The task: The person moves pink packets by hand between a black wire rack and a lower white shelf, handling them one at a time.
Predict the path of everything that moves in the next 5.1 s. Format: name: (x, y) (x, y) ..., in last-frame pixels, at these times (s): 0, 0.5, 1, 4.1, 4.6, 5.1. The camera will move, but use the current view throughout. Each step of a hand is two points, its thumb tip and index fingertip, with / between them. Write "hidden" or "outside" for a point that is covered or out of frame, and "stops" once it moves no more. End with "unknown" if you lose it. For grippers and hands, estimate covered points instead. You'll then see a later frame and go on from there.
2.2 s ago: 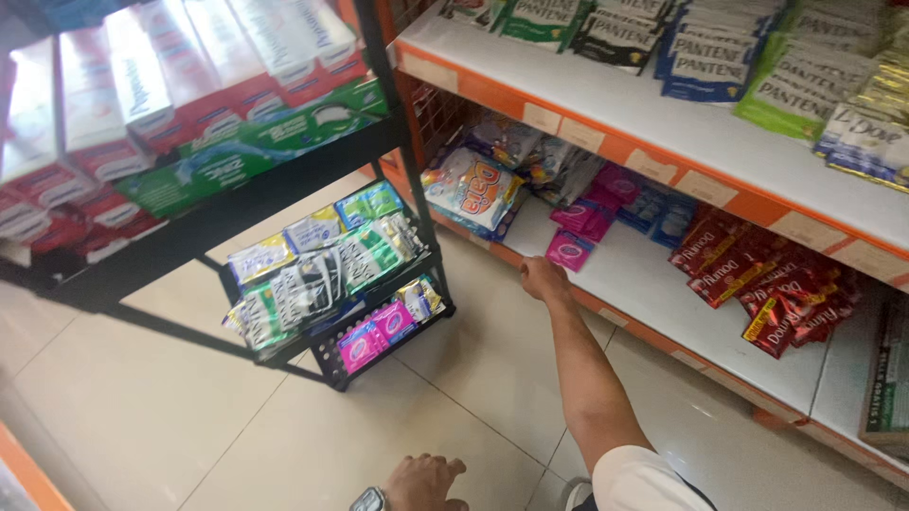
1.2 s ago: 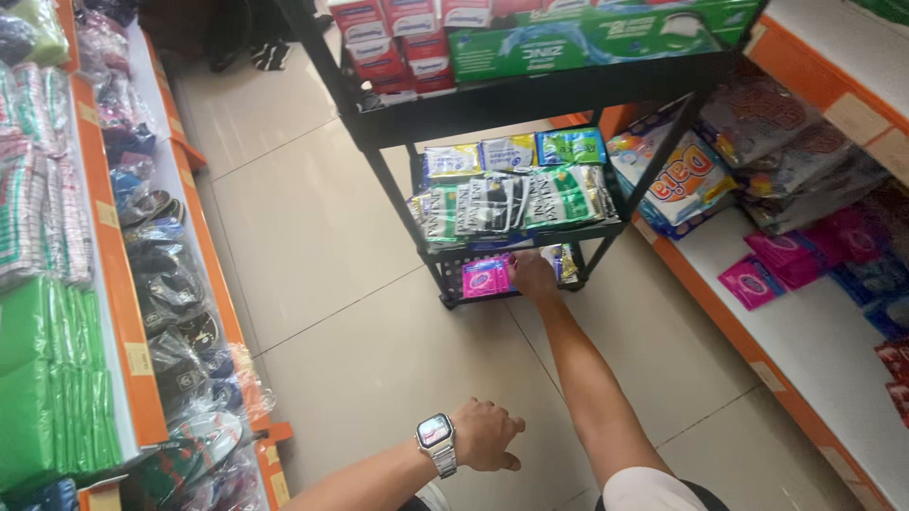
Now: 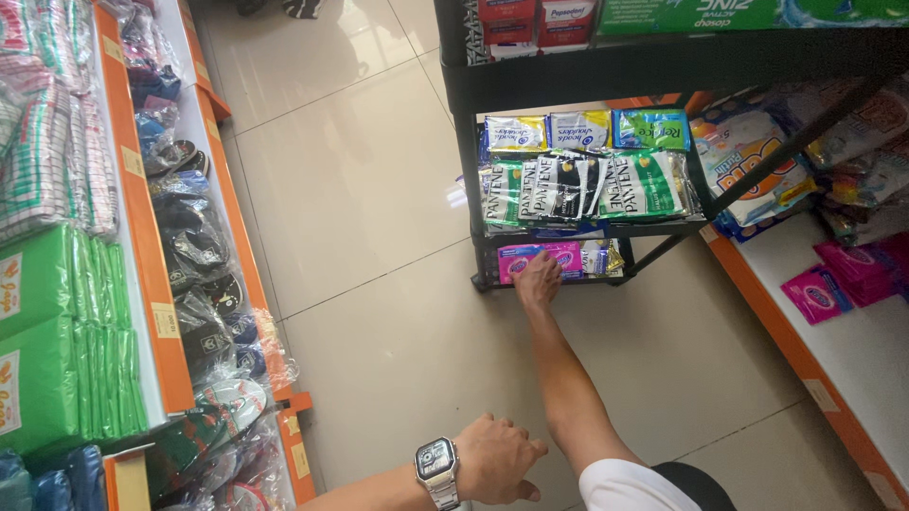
pink sachet packet: (517, 263) (521, 261) (532, 267) (813, 288) (804, 293) (804, 293)
left hand: (539, 497)/(528, 459) (540, 498)/(528, 460) (559, 501)/(549, 456) unknown
right hand: (510, 274)/(544, 253) (519, 268)/(529, 268) (537, 278)/(539, 268) (807, 311)/(832, 299) (726, 280)/(723, 274) (664, 280)/(662, 277)

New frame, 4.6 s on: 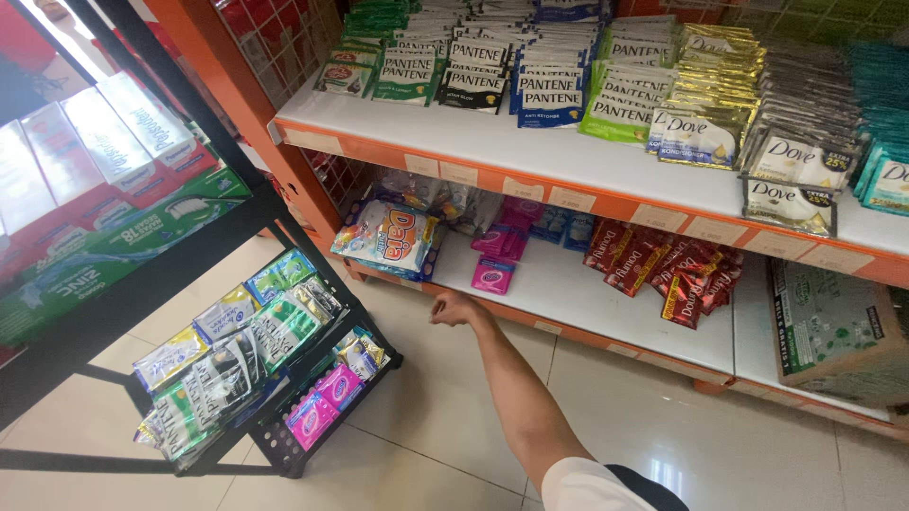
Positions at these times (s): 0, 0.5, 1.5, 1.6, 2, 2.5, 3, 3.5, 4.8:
pink sachet packet: (310, 420) (310, 420) (310, 420) (310, 420) (310, 420) (310, 420) (311, 422) (308, 427) (368, 406)
right hand: (433, 321)/(433, 316) (385, 362)/(389, 357) (319, 420)/(317, 417) (317, 425)/(314, 421) (297, 430)/(298, 429) (298, 445)/(307, 414) (300, 443)/(316, 411) (297, 437)/(307, 430) (363, 409)/(357, 400)

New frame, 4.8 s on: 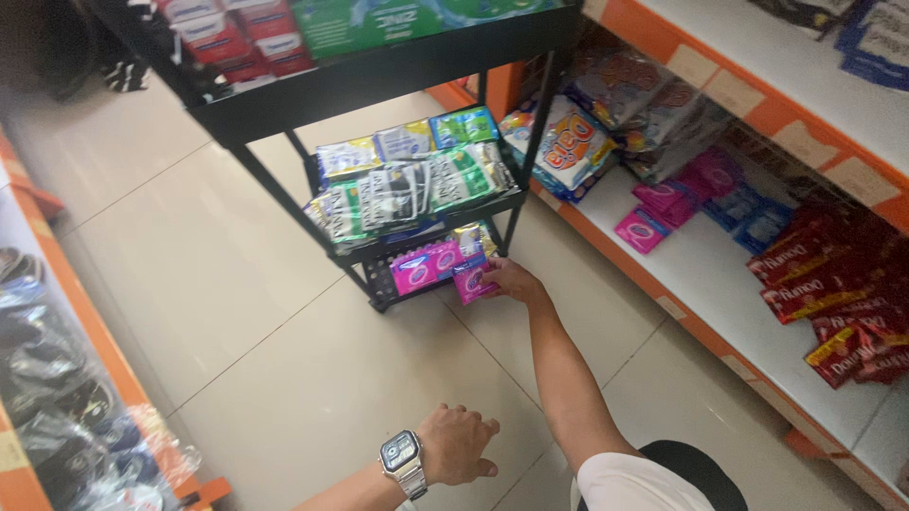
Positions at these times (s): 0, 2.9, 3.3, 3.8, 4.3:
pink sachet packet: (474, 281) (640, 229) stops
left hand: (498, 473)/(487, 435) (521, 448)/(506, 424) (512, 455)/(511, 423) (506, 460)/(491, 427) (479, 464)/(461, 436)
right hand: (477, 280)/(473, 270) (595, 244)/(590, 242) (533, 265)/(529, 260) (487, 264)/(485, 261) (448, 261)/(448, 259)

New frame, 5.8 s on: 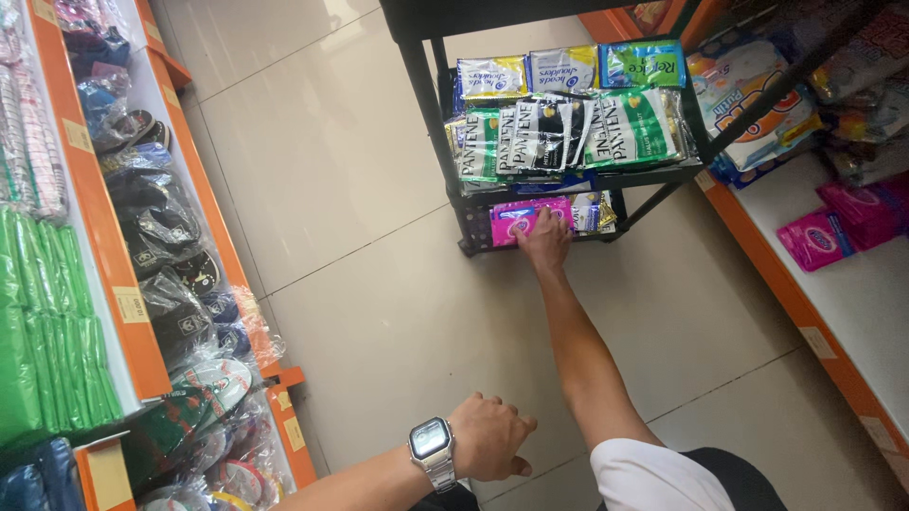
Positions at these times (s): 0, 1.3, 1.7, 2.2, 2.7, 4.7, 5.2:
pink sachet packet: (513, 224) (515, 225) (538, 225) (570, 251) (692, 234) (811, 238) (825, 236)
left hand: (532, 471)/(517, 436) (542, 469)/(530, 431) (551, 471)/(537, 432) (578, 474)/(570, 429) (606, 467)/(606, 418) unknown
right hand: (512, 228)/(542, 212) (521, 236)/(529, 232) (529, 235)/(539, 219) (567, 265)/(567, 250) (705, 259)/(696, 226) (805, 250)/(833, 256) (822, 238)/(825, 237)

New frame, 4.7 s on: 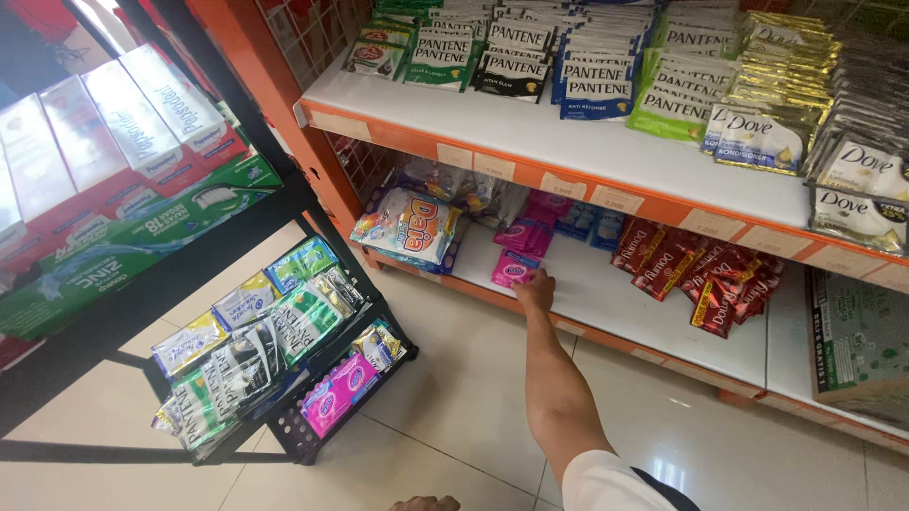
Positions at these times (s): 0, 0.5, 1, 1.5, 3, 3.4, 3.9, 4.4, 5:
pink sachet packet: (355, 376) (355, 376) (355, 376) (355, 376) (355, 376) (355, 376) (351, 378) (348, 386) (367, 395)
right hand: (512, 284)/(528, 276) (503, 277)/(504, 275) (424, 320)/(429, 318) (393, 362)/(394, 360) (343, 395)/(351, 366) (344, 395)/(363, 365) (351, 390)/(362, 372) (349, 392)/(346, 384) (379, 405)/(363, 386)

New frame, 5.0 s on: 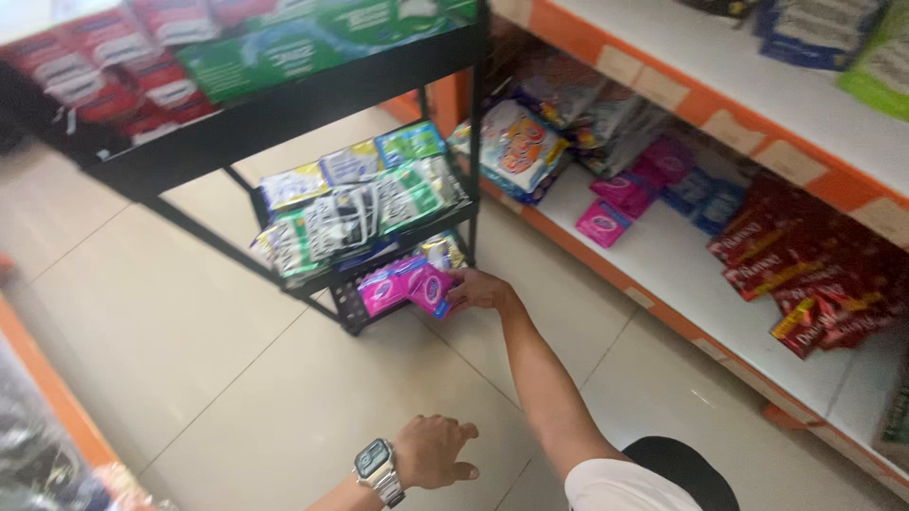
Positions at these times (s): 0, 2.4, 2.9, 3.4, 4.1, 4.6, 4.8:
pink sachet packet: (432, 290) (606, 216) stops
right hand: (444, 301)/(431, 280) (605, 240)/(613, 220) (608, 242)/(618, 215) (591, 221)/(598, 224) (463, 258)/(478, 261) (439, 269)/(446, 274) (433, 267)/(438, 265)

